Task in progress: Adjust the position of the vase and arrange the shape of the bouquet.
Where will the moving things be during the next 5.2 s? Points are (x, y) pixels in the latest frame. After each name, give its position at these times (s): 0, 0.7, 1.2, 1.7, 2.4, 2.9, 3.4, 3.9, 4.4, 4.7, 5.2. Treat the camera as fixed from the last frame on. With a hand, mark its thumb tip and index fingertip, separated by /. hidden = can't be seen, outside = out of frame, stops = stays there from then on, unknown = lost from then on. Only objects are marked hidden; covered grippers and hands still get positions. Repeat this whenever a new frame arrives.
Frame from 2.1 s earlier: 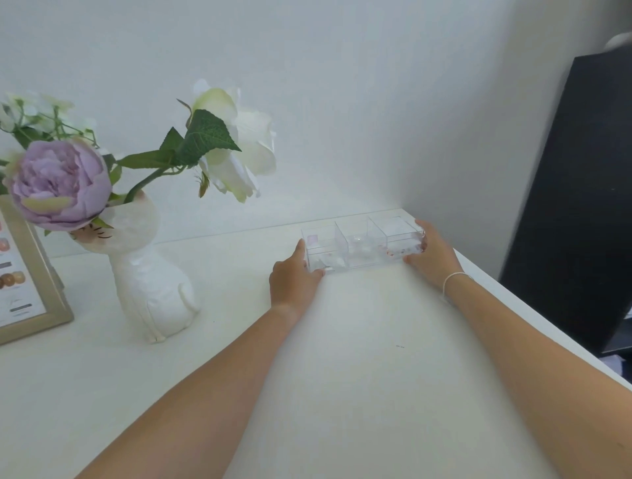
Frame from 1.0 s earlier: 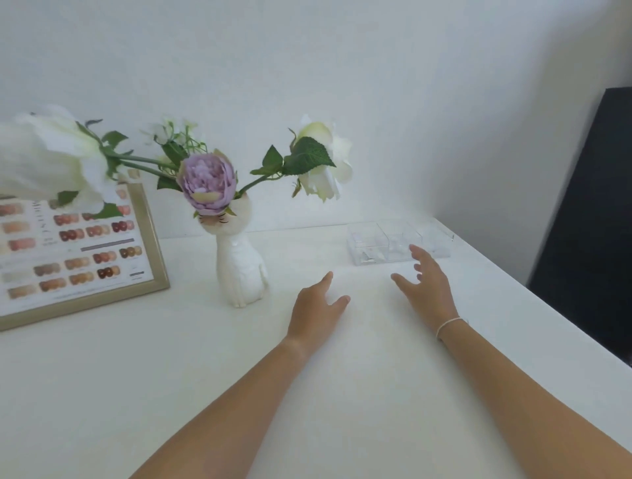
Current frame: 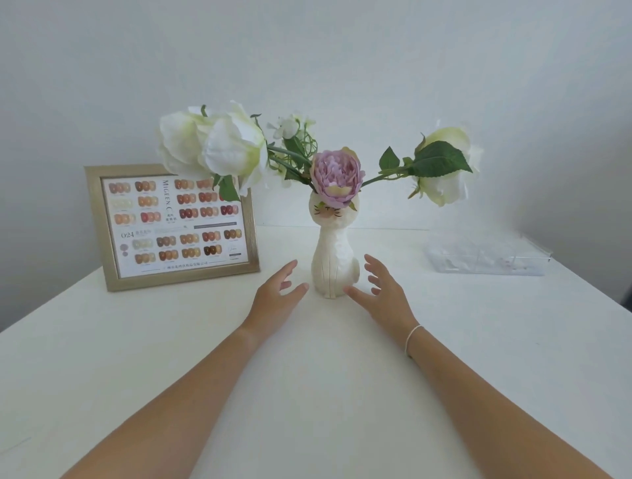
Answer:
white cat-shaped vase: (334, 248) (341, 246) (357, 232) (363, 222) (363, 221) stops
bouquet of white and purple flowers: (316, 163) (323, 162) (346, 154) (352, 149) (354, 149) (357, 148) (357, 148) (356, 144) (351, 143) stops
left hand: (307, 282)/(297, 257) (332, 271)/(328, 242) (350, 255)/(344, 231) (356, 243)/(349, 221) (354, 238)/(342, 220) (304, 185)/(290, 173) (331, 166)/(324, 164) (315, 143)/(304, 131) (322, 132)/(315, 124) (339, 139)/(334, 126) (341, 143)/(338, 137)
right hand: (344, 287)/(363, 254) (347, 275)/(358, 246) (362, 259)/(373, 235) (368, 247)/(375, 225) (366, 244)/(380, 223) (419, 203)/(439, 191) (429, 178)/(426, 180) (441, 160)/(437, 169) (445, 148)/(456, 152) (426, 152)/(431, 149) (419, 156)/(427, 150)

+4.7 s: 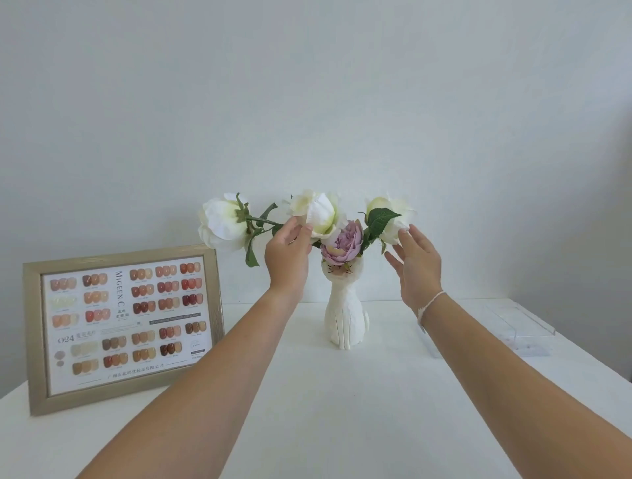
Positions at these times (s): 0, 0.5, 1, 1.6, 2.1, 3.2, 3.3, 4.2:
bouquet of white and purple flowers: (321, 224) (319, 225) (317, 228) (322, 225) (338, 225) (340, 230) stops
left hand: (309, 223)/(303, 209) (311, 228)/(308, 220) (245, 234)/(226, 240) (240, 218)/(216, 222) (265, 215)/(257, 210) (272, 221)/(262, 208) (279, 223)/(269, 209) (309, 184)/(309, 183)
right hand: (401, 232)/(407, 226) (395, 237)/(403, 228) (382, 278)/(408, 267) (342, 326)/(358, 299) (350, 328)/(360, 300) (407, 237)/(420, 224) (404, 232)/(411, 220) (361, 318)/(376, 301)

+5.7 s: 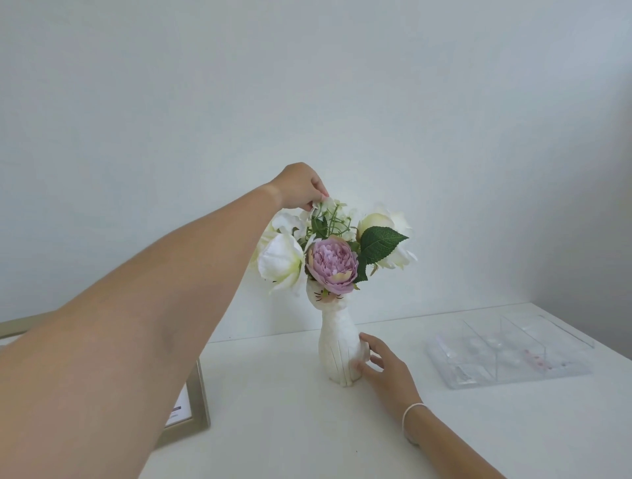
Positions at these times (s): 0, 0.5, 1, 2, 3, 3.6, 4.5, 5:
white cat-shaped vase: (338, 333) (338, 335) (336, 337) (336, 337) (333, 331) (331, 330) (324, 331) (319, 330)
bouquet of white and purple flowers: (333, 247) (330, 248) (323, 250) (320, 254) (312, 252) (306, 255) (298, 255) (292, 255)
left hand: (324, 200)/(325, 202) (313, 198)/(316, 197) (303, 171)/(307, 170) (295, 265)/(298, 236) (271, 248)/(271, 224) (320, 362)/(311, 337) (315, 358)/(318, 335) (310, 359)/(304, 334)
right hand: (355, 362)/(357, 335) (354, 362)/(356, 335) (365, 336)/(376, 310) (378, 279)/(378, 271) (340, 328)/(354, 304) (333, 343)/(346, 317) (329, 349)/(343, 316) (323, 349)/(340, 316)

